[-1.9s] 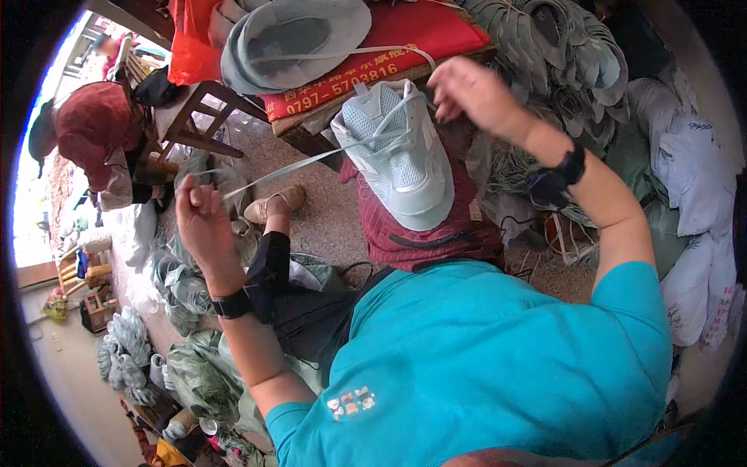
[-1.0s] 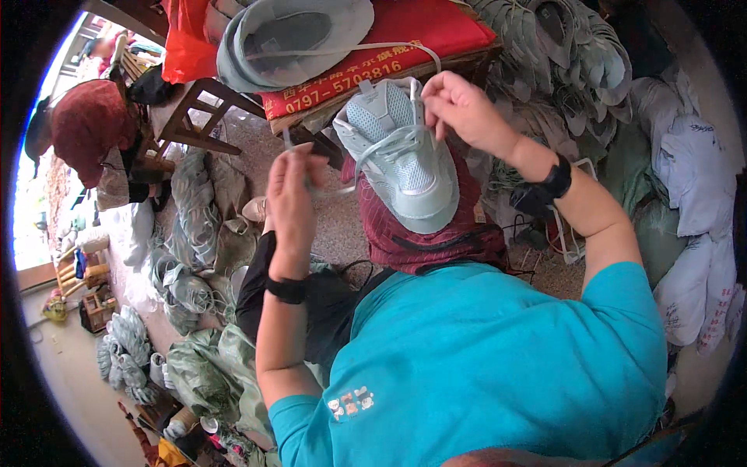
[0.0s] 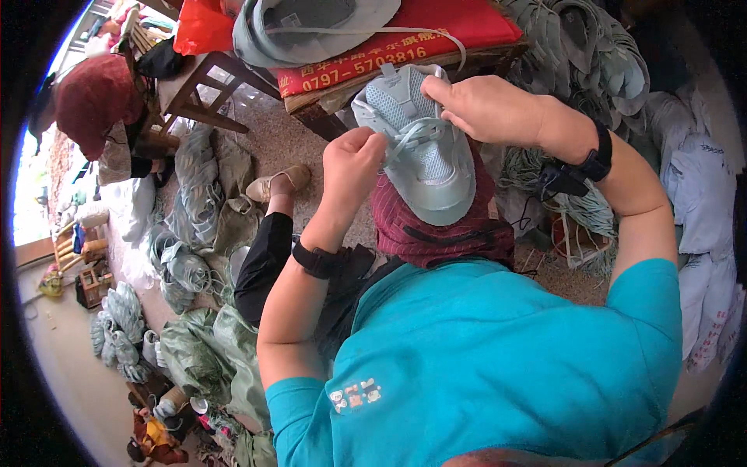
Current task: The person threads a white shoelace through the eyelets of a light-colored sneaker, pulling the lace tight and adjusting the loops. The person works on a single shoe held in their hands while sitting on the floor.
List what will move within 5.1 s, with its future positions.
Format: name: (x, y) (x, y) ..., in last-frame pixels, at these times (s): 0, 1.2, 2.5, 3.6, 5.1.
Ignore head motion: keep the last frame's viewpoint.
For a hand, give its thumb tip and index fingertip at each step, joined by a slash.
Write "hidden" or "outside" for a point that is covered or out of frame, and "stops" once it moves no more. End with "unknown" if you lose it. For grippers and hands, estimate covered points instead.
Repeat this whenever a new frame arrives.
white shoelace: (409, 133) (426, 117) (398, 113) (404, 134) (420, 102)
left hand: (378, 137)/(380, 152) (405, 110)/(397, 124) (395, 130)/(384, 113) (388, 131)/(385, 128) (397, 123)/(389, 116)
right hand: (450, 114)/(436, 97) (428, 103)/(447, 98) (407, 109)/(405, 94) (353, 302)/(349, 297) (486, 45)/(487, 37)

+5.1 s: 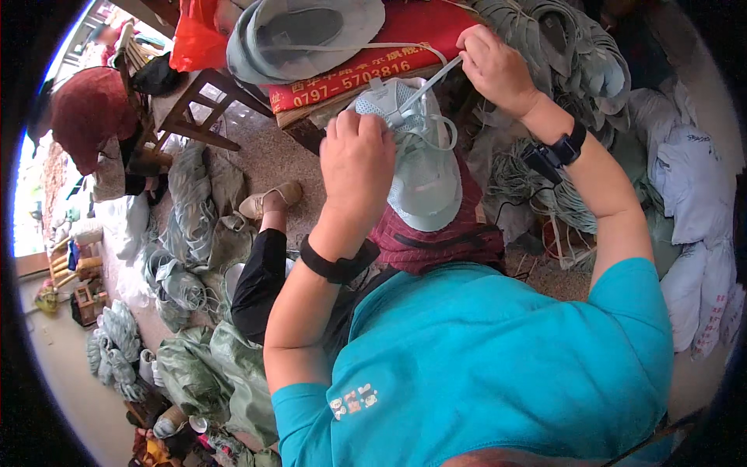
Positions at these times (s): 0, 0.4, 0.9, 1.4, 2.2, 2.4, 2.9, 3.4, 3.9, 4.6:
white shoelace: (405, 113) (397, 118) (394, 123) (400, 125) (392, 121) (393, 121) (395, 129) stops
left hand: (384, 134)/(376, 128) (257, 148)/(249, 146) (359, 141)/(346, 126) (370, 131)/(361, 125) (225, 173)/(234, 163) (200, 202)/(203, 193) (271, 175)/(264, 161) (356, 140)/(359, 146) (361, 132)/(348, 133) (357, 141)/(355, 121)
right hand: (466, 55)/(466, 48) (565, 36)/(567, 31) (421, 108)/(421, 96) (409, 116)/(409, 104) (467, 82)/(470, 80) (505, 69)/(495, 70) (485, 87)/(480, 81) (436, 103)/(437, 97) (434, 109)/(418, 93) (432, 94)/(425, 83)

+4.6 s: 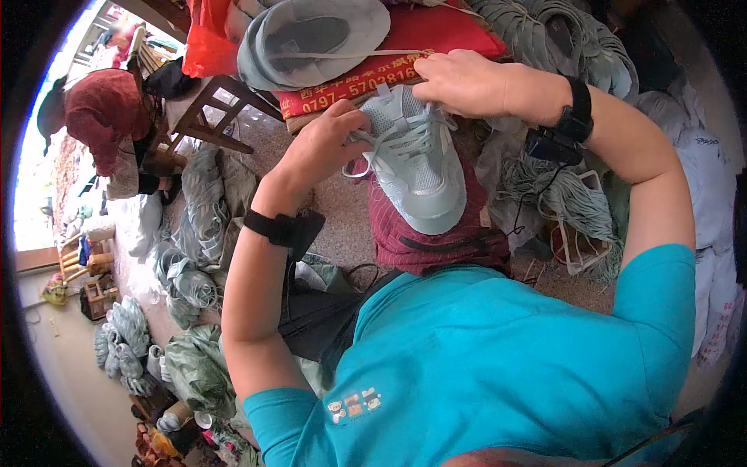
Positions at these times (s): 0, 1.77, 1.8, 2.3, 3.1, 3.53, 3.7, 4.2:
left hand: (365, 147)/(364, 128) (327, 70)/(337, 64) (325, 74)/(337, 66) (317, 121)/(336, 128) (336, 153)/(337, 158) (355, 141)/(359, 154) (357, 140)/(351, 144) (359, 146)/(353, 130)
right hand: (438, 100)/(431, 90) (357, 70)/(348, 82) (358, 63)/(349, 74) (427, 59)/(415, 54) (446, 103)/(450, 101) (436, 103)/(434, 96) (437, 101)/(433, 91) (425, 105)/(436, 103)

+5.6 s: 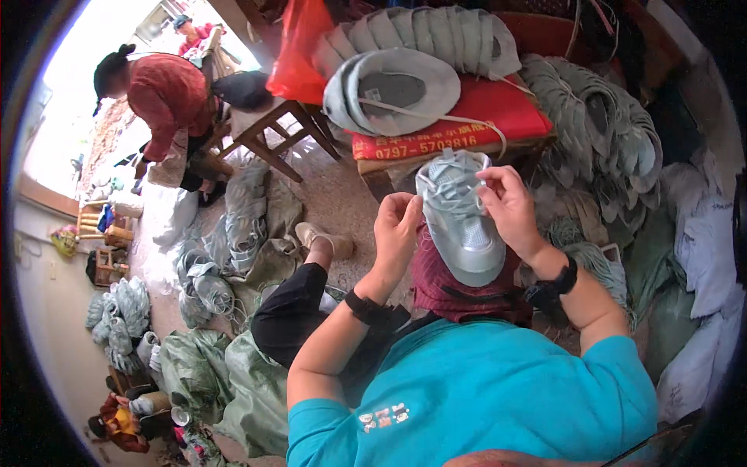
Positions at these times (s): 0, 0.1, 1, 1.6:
light grey sneaker upper: (462, 217) (463, 218) (541, 78) (473, 98)
white shoelace: (458, 193) (462, 188) (487, 83) hidden
white shoelace: (451, 118) (451, 118) (448, 119) (382, 112)
left hand: (418, 200)/(416, 201) (411, 191)/(406, 188) (431, 122)/(429, 113) (423, 119)/(426, 115)
right hand: (483, 193)/(483, 175) (496, 181)/(499, 167) (541, 122)/(524, 89) (449, 106)/(431, 114)

